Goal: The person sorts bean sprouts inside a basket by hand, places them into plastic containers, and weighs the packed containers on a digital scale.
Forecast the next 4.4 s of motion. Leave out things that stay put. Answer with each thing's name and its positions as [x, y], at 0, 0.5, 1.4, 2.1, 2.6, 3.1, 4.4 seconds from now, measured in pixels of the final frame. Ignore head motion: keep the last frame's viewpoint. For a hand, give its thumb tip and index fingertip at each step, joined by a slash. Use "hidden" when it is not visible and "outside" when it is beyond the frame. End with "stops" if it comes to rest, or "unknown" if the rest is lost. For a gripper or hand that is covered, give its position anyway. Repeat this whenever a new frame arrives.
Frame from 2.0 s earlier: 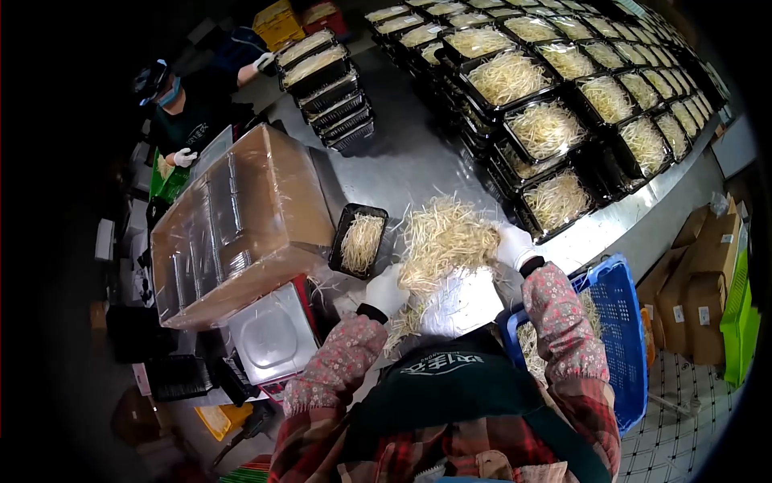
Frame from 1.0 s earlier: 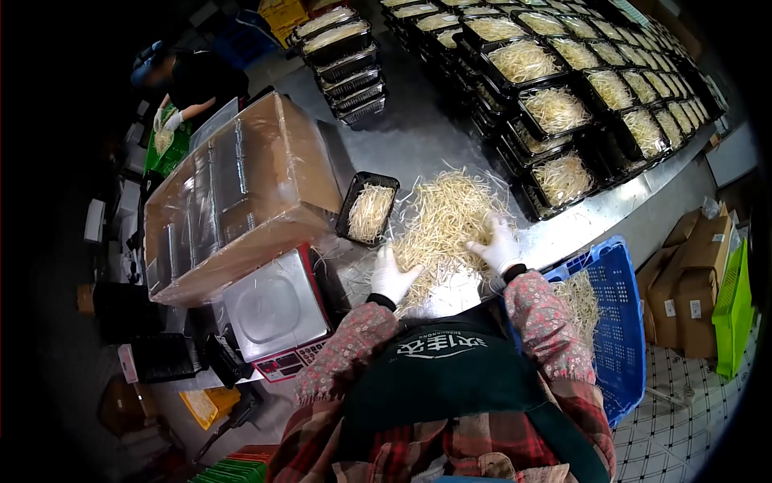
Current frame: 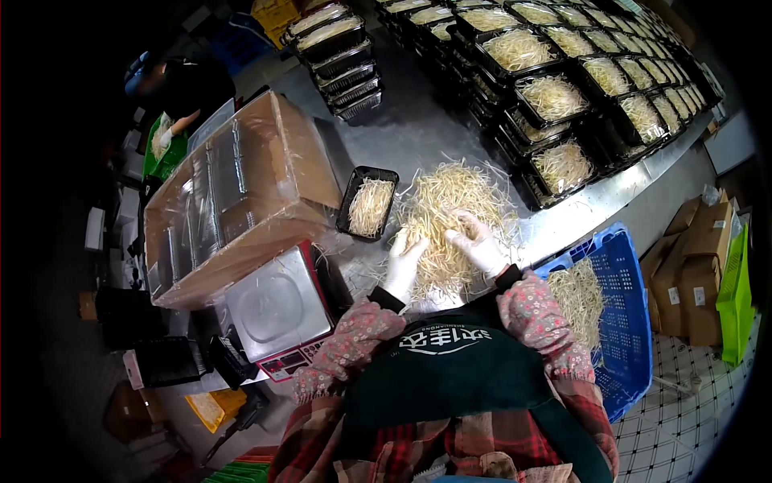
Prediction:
black plastic tray: [368, 204] [368, 204] [368, 204] [368, 204] [368, 204] [367, 202] [278, 304]
bunch of bean sprouts: [439, 232] [433, 235] [446, 211] [449, 221] [455, 232] [442, 226] [346, 240]
left hand: [425, 240]/[419, 224] [426, 267]/[415, 247] [411, 252]/[409, 214] [421, 283]/[428, 235] [417, 243]/[421, 227] [387, 252]/[377, 227] [247, 331]/[241, 318]
right hand: [447, 235]/[446, 212] [439, 234]/[437, 201] [476, 222]/[475, 178] [468, 267]/[479, 203] [486, 229]/[485, 220] [462, 225]/[481, 191] [362, 248]/[356, 219]

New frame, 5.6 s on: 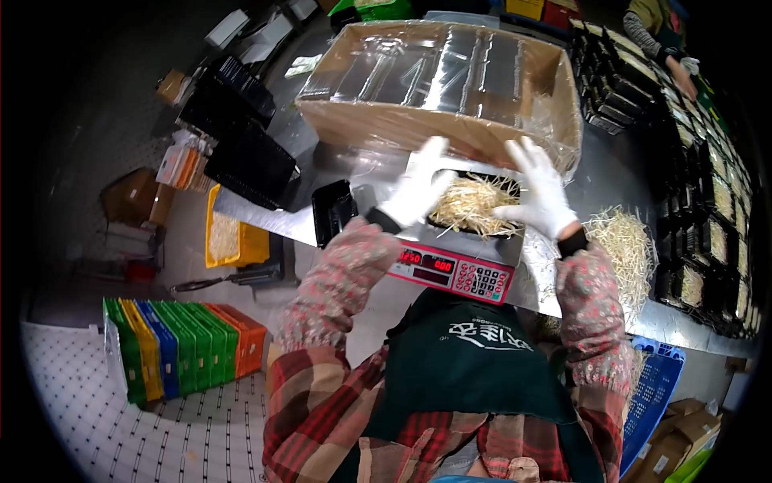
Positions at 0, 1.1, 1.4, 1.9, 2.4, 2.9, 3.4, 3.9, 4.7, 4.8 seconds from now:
black plastic tray: [473, 203] [473, 203] [473, 203] [478, 199] [487, 200] [434, 203] [427, 198] [485, 203] [498, 204] [498, 204]
bunch of bean sprouts: [474, 204] [480, 201] [481, 200] [497, 203] [490, 200] [448, 202] [440, 198] [495, 204] stops
left hand: [451, 175]/[440, 143] [456, 238]/[424, 179] [451, 242]/[420, 181] [493, 218]/[496, 179] [471, 224]/[467, 169] [447, 222]/[441, 181] [439, 216]/[432, 174] [497, 224]/[494, 178] [392, 167]/[378, 149] [401, 134]/[389, 122]
right hand: [501, 208]/[513, 142] [498, 196]/[493, 182] [520, 203]/[522, 157] [534, 206]/[535, 205] [541, 202]/[549, 174] [541, 158]/[545, 142] [512, 198]/[532, 173] [539, 130]/[539, 117] [573, 96]/[572, 91] [573, 96]/[573, 88]

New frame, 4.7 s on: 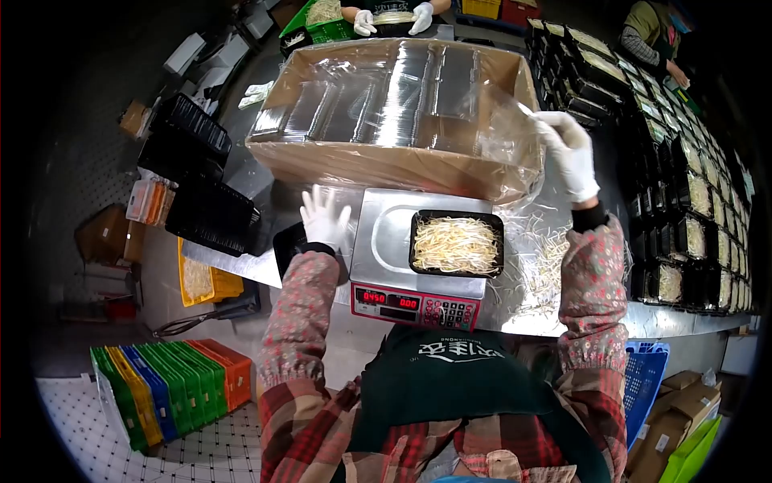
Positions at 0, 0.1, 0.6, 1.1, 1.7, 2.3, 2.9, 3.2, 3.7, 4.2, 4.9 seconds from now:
black plastic tray: [456, 244] [456, 244] [456, 244] [449, 242] [449, 243] [443, 237] [450, 242] [581, 264] [683, 281] stops
black plastic tray: [291, 248] [291, 248] [291, 248] [291, 248] [291, 248] [291, 248] [292, 253] [358, 204] [435, 228] [420, 224] [420, 224]
clear plastic lid: [507, 121] [506, 127] [473, 220] [449, 239] [449, 242] [443, 235] [450, 241] [581, 263] [683, 281] stops
bunch of bean sprouts: [456, 244] [456, 244] [456, 244] [449, 243] [449, 245] [442, 239] [448, 241] [580, 264] [683, 281] stops
bunch of bean sprouts: hidden hidden hidden hidden hidden hidden hidden hidden [617, 275] [593, 267] [605, 242]
left hand: [347, 208]/[332, 190] [347, 184]/[337, 167] [429, 247]/[426, 229] [413, 217]/[405, 206] [408, 243]/[402, 235] [404, 260]/[404, 262] [300, 264]/[293, 261] [368, 246]/[364, 238] [493, 267]/[494, 227] [567, 284]/[580, 262] [597, 238]/[614, 208]
right hand: [533, 125]/[532, 118] [533, 130]/[533, 120] [510, 226]/[524, 163] [486, 218]/[487, 206] [491, 239]/[498, 235] [468, 223]/[488, 219] [470, 228]/[468, 222] [599, 277]/[599, 268] [684, 298]/[677, 301] [580, 303]/[592, 289] [611, 253]/[628, 224]

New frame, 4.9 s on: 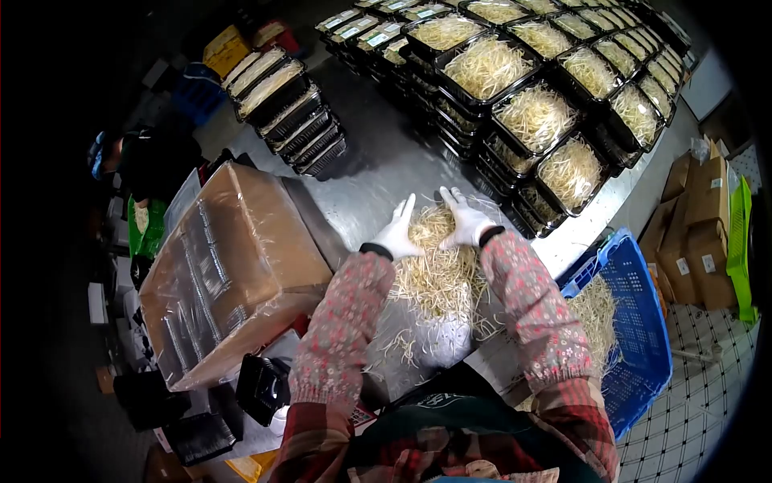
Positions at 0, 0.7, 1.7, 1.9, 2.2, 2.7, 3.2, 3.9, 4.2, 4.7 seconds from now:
black plastic tray: [263, 388] [263, 388] [263, 388] [263, 388] [263, 388] [263, 388] [263, 388] [281, 382] [280, 386] [272, 392]
bunch of bean sprouts: [432, 239] [419, 285] [389, 312] [391, 308] [387, 322] [397, 314] [390, 321] [275, 386] [266, 409] [270, 402]
left hand: [419, 244]/[411, 196] [403, 297]/[405, 269] [377, 333]/[357, 312] [374, 326]/[361, 314] [393, 364]/[371, 338] [371, 342]/[367, 329] [327, 393]/[313, 381] [269, 406]/[253, 393] [271, 412]/[259, 400] [260, 410]/[251, 400]
right hand: [444, 246]/[445, 189] [431, 294]/[416, 269] [401, 325]/[397, 286] [400, 304]/[405, 273] [399, 334]/[391, 292] [424, 314]/[423, 300] [397, 342]/[394, 293] [286, 404]/[266, 379] [272, 405]/[245, 390] [272, 422]/[264, 404]

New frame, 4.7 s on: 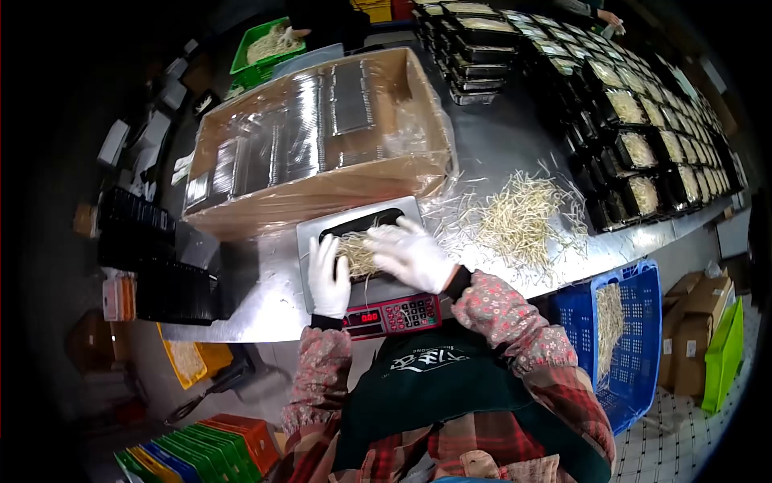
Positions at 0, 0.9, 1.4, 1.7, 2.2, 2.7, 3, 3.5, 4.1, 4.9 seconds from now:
bunch of bean sprouts: [525, 217] [525, 217] [524, 214] [523, 216] [518, 233] [517, 239] [518, 235] [516, 243] [514, 246] [508, 232]
left hand: [339, 259]/[336, 242] [492, 253]/[460, 231] [502, 211]/[484, 194] [493, 177]/[477, 160] [498, 202]/[488, 184] [509, 260]/[515, 221] [491, 266]/[493, 233] [503, 276]/[512, 245] [484, 260]/[488, 250] [235, 269]/[197, 259]
right hand: [378, 263]/[371, 243] [576, 228]/[593, 229] [543, 188]/[551, 173] [543, 162]/[550, 152] [538, 192]/[541, 177] [529, 255]/[528, 215] [546, 252]/[546, 230] [531, 248]/[526, 227] [537, 249]/[537, 240] [510, 257]/[510, 234]

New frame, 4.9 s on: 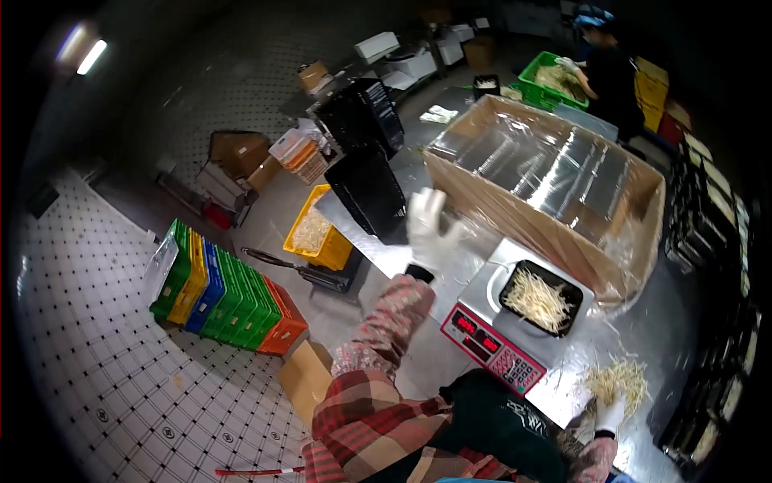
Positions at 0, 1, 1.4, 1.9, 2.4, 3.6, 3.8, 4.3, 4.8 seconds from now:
black plastic tray: hidden [398, 221] [418, 246] [416, 246] [647, 354] [644, 325] [641, 322] [638, 351] [637, 318]
small stack of black trays: [368, 193] [404, 224] [428, 258] [445, 271] stops
bunch of bean sprouts: [616, 383] [618, 385] [618, 385] [629, 389] [675, 354] [634, 326] [630, 323] [627, 348] [629, 320]
left hand: [459, 224]/[443, 192] [390, 255]/[382, 241] [406, 264]/[407, 260] [402, 259]/[401, 252] [620, 372]/[634, 374] [613, 342]/[625, 340] [609, 339]/[622, 336] [610, 361]/[621, 362] [606, 340]/[619, 334]
right hand: [601, 401]/[618, 384] [594, 405]/[621, 386] [603, 399]/[618, 388] [634, 400]/[643, 391] [664, 381]/[686, 353] [634, 389]/[658, 371] [588, 387]/[603, 363] [680, 373]/[690, 361] [646, 387]/[662, 383]

